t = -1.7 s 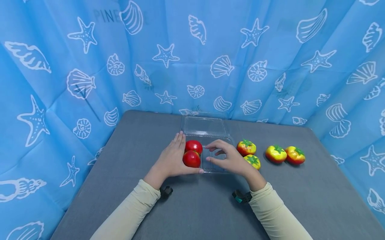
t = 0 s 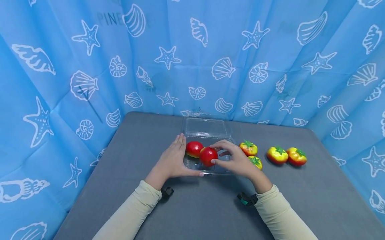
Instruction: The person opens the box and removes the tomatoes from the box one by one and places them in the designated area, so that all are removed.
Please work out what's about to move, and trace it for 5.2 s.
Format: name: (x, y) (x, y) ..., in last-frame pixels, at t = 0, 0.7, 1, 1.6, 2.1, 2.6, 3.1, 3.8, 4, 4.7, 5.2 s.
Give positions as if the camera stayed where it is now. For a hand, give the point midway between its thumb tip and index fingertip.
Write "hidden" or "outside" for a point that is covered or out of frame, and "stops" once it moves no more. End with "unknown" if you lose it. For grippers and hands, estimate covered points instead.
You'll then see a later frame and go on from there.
red tomato: (208, 157) (235, 150) (253, 149) (272, 156) (277, 163) (273, 165) (267, 161) stops
right hand: (215, 155) (244, 149) (261, 148) (282, 155) (286, 161) (280, 162) (277, 160) (266, 152) (256, 149) (214, 148) (204, 149)

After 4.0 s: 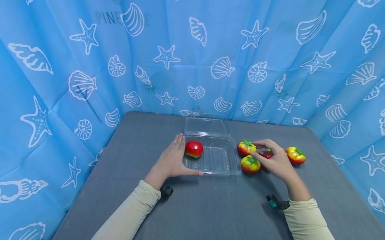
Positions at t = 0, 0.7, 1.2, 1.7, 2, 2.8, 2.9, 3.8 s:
red tomato with a yellow patch: (194, 149) (194, 149) (194, 149) (194, 150) (194, 150) (205, 148) (209, 146) (252, 142)
right hand: (255, 149) (214, 148) (203, 148) (200, 149) (200, 149) (212, 147) (216, 145) (261, 140)

